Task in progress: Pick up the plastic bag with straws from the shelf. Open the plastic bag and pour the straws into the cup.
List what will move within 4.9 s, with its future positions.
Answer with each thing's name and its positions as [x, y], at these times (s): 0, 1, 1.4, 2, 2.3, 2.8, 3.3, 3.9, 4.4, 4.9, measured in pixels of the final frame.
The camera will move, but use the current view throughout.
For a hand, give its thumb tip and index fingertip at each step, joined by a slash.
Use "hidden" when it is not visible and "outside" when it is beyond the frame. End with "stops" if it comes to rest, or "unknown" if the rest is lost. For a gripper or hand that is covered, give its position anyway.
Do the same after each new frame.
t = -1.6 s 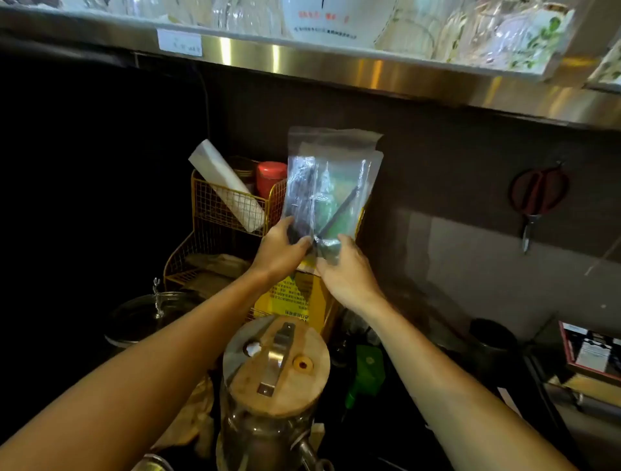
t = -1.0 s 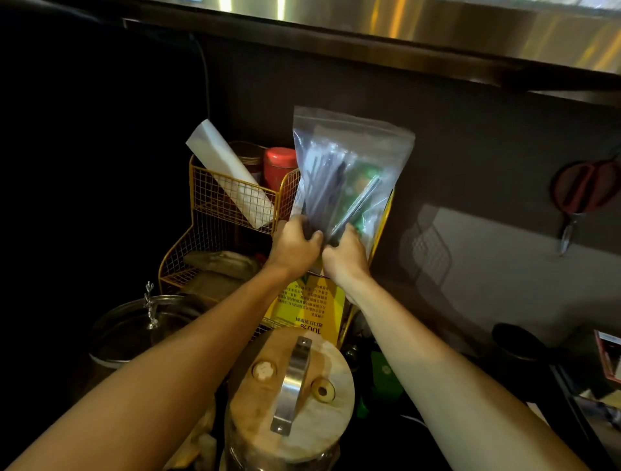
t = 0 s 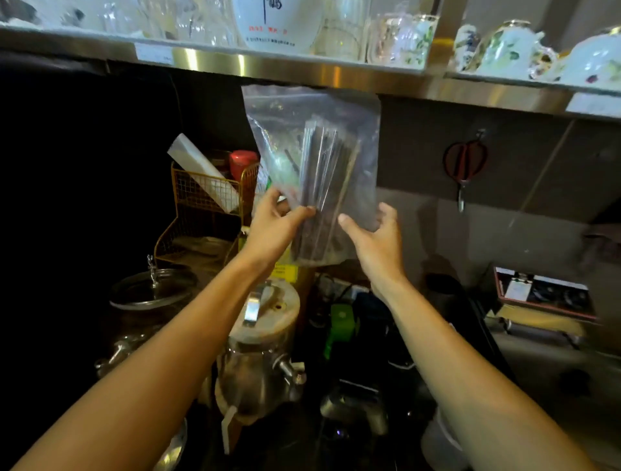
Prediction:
clear plastic zip bag: [318, 175] [472, 443] outside outside outside outside outside outside outside outside
bunch of wrapped brown straws: [323, 189] [476, 465] outside outside outside hidden hidden hidden hidden hidden
left hand: [310, 211]/[300, 198] outside/[441, 458] outside outside outside outside outside outside outside outside
right hand: [340, 216]/[370, 205] outside outside outside outside outside outside outside outside outside

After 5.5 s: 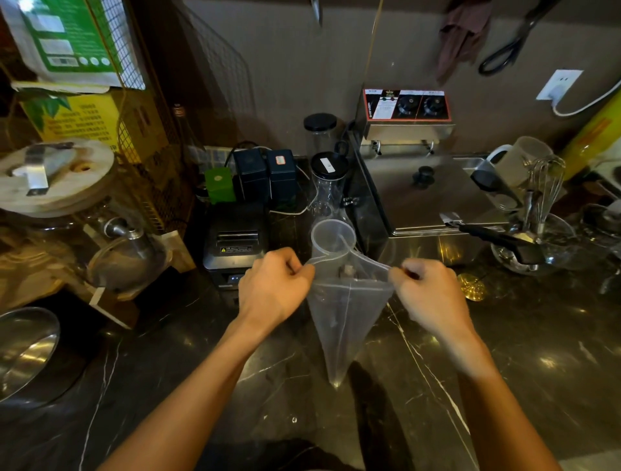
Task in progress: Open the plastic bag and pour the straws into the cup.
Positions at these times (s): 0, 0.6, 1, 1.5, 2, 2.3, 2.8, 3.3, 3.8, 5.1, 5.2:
clear plastic zip bag: [346, 306] [343, 310] [334, 310] [349, 304] [340, 293] [344, 263] [350, 269] [366, 286] [404, 226] [370, 174] [369, 172]
bunch of wrapped brown straws: [344, 301] [339, 305] [343, 298] [346, 313] [339, 307] [355, 276] [367, 283] [356, 302] [390, 260] [392, 202] [391, 202]
left hand: [306, 265]/[301, 278] [332, 278]/[331, 283] [311, 258]/[300, 251] [345, 285]/[354, 285] [333, 258]/[344, 254] [285, 248]/[291, 244] [285, 262]/[289, 260] [311, 267]/[315, 265] [317, 213]/[319, 211] [314, 227]/[317, 231] [314, 229]/[318, 232]
right hand: [389, 271]/[392, 292] [352, 260]/[362, 269] [377, 270]/[382, 293] [382, 263]/[373, 282] [377, 326]/[372, 326] [416, 296]/[407, 292] [418, 294]/[417, 284] [382, 337]/[379, 330] [447, 274]/[441, 282] [421, 159]/[418, 162] [420, 153]/[415, 159]

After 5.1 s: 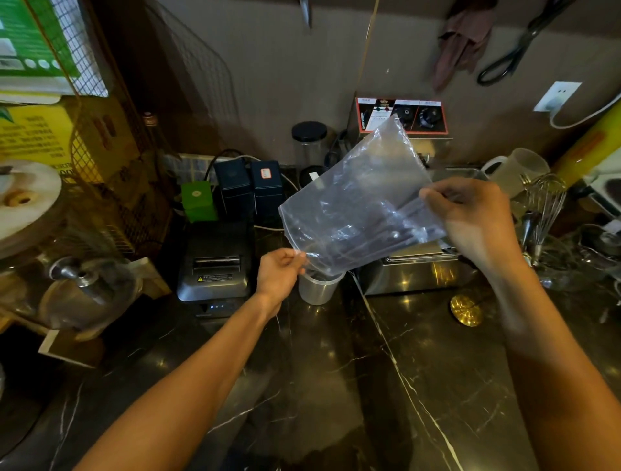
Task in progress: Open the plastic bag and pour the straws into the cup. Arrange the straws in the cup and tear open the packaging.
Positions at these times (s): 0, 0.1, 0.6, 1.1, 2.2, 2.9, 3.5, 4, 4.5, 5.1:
clear plastic zip bag: [364, 202] [362, 199] [350, 192] [348, 172] [340, 160] [341, 145] [358, 153] [365, 128] [377, 277] [385, 391]
bunch of wrapped brown straws: [388, 233] [387, 233] [338, 248] [328, 260] [330, 268] stops
left hand: [301, 255]/[305, 258] [302, 256]/[306, 259] [307, 260]/[312, 266] [306, 253]/[312, 260] [308, 246]/[313, 252] [305, 238]/[311, 247] [312, 238]/[317, 246] [303, 225]/[308, 228] [290, 287]/[295, 297] [327, 374]/[321, 356]
right hand: [421, 192]/[419, 197] [421, 185]/[415, 192] [402, 159]/[396, 160] [408, 126]/[402, 133] [416, 115]/[401, 113] [431, 90]/[413, 92] [451, 108]/[434, 108] [473, 99]/[454, 101] [469, 280]/[461, 285] [462, 381]/[457, 389]

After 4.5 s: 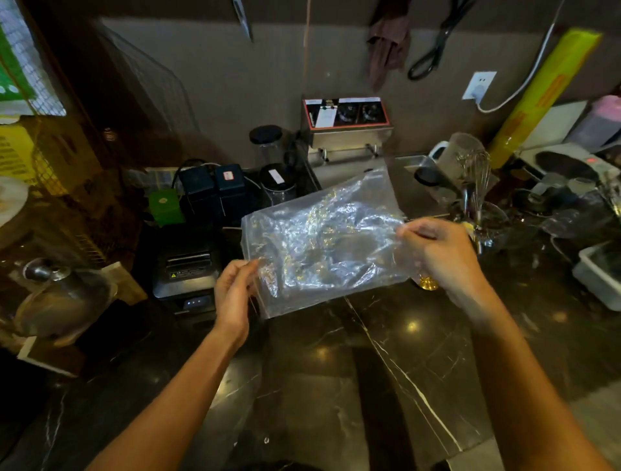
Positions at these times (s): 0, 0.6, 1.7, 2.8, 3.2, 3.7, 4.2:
clear plastic zip bag: [328, 243] [353, 349] [411, 329] stops
bunch of wrapped brown straws: [281, 272] [281, 272] [281, 272] [296, 254] [296, 281] [297, 288] [296, 287]
translucent plastic cup: [289, 267] [289, 267] [289, 267] [292, 288] [293, 314] [292, 320] [298, 310]
left hand: [255, 266]/[261, 273] [300, 341]/[293, 327] [316, 284]/[312, 288] [288, 284]/[270, 270] [289, 310]/[271, 295] [284, 305]/[277, 290] [291, 292]/[273, 268]
right hand: [401, 233]/[396, 238] [420, 331]/[417, 339] [363, 293]/[362, 287] [305, 274]/[304, 272] [305, 298]/[299, 289] [305, 320]/[305, 289] [301, 292]/[302, 279]

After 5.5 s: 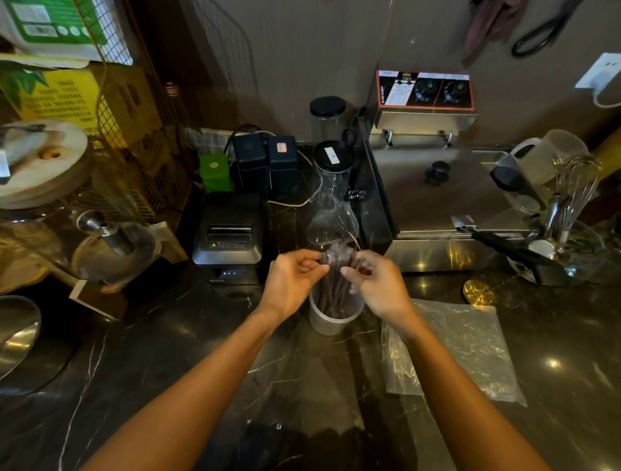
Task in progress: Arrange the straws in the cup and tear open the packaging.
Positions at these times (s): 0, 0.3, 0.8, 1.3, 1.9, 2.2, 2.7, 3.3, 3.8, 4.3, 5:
bunch of wrapped brown straws: [336, 284] [335, 284] [337, 278] [335, 282] [337, 282] [335, 282] [336, 285] [340, 302] [334, 302] stops
few wrapped brown straws: hidden hidden hidden hidden [362, 269] [348, 283] [361, 261] [389, 228] [364, 247] [373, 227] [368, 240]
left hand: [326, 268]/[323, 252] [333, 276]/[335, 266] [331, 274]/[333, 261] [326, 269]/[327, 255] [331, 268]/[322, 241] [332, 265]/[325, 243] [331, 263]/[318, 233] [349, 258]/[363, 232] [340, 270]/[352, 257] [336, 229]/[345, 229] [348, 264]/[363, 264]
right hand: [343, 269]/[345, 260] [339, 271]/[339, 272] [340, 271]/[343, 268] [347, 265]/[346, 259] [363, 254]/[369, 237] [353, 253]/[355, 257] [375, 235]/[380, 243] [430, 186]/[433, 193] [397, 217]/[394, 220] [416, 201]/[412, 207] [399, 204]/[399, 205]

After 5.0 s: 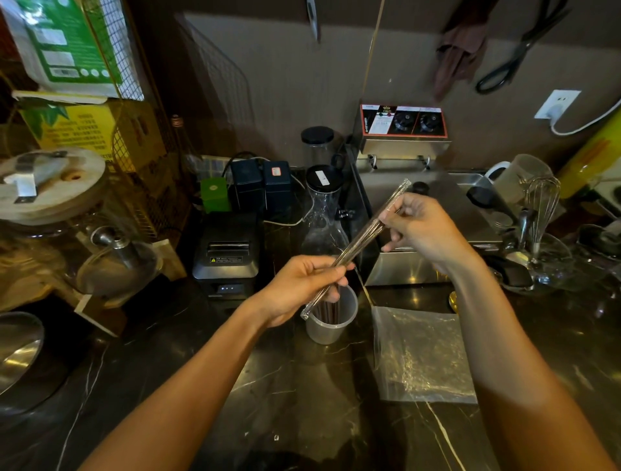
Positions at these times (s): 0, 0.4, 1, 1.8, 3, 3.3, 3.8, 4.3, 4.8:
bunch of wrapped brown straws: [328, 301] [328, 301] [328, 301] [327, 289] [331, 288] [328, 288] [324, 266] [327, 247] [326, 247]
translucent plastic cup: [330, 318] [330, 318] [330, 318] [330, 318] [330, 318] [331, 314] [329, 288] [331, 271] [331, 273]
few wrapped brown straws: [356, 249] [348, 234] [356, 247] [338, 271] hidden hidden hidden hidden hidden
left hand: [339, 270]/[352, 270] [334, 258]/[342, 259] [339, 250]/[341, 228] [332, 272]/[333, 274] [327, 286]/[328, 272] [313, 294]/[312, 284] [314, 269]/[314, 267] [312, 253]/[313, 257] [339, 306]/[329, 307]
right hand: [382, 217]/[382, 218] [363, 245]/[360, 206] [345, 254]/[341, 264] [335, 290]/[332, 287] [337, 281]/[340, 277] [351, 293]/[351, 301] [349, 267]/[347, 274] [356, 254]/[354, 267] [370, 351]/[393, 344]

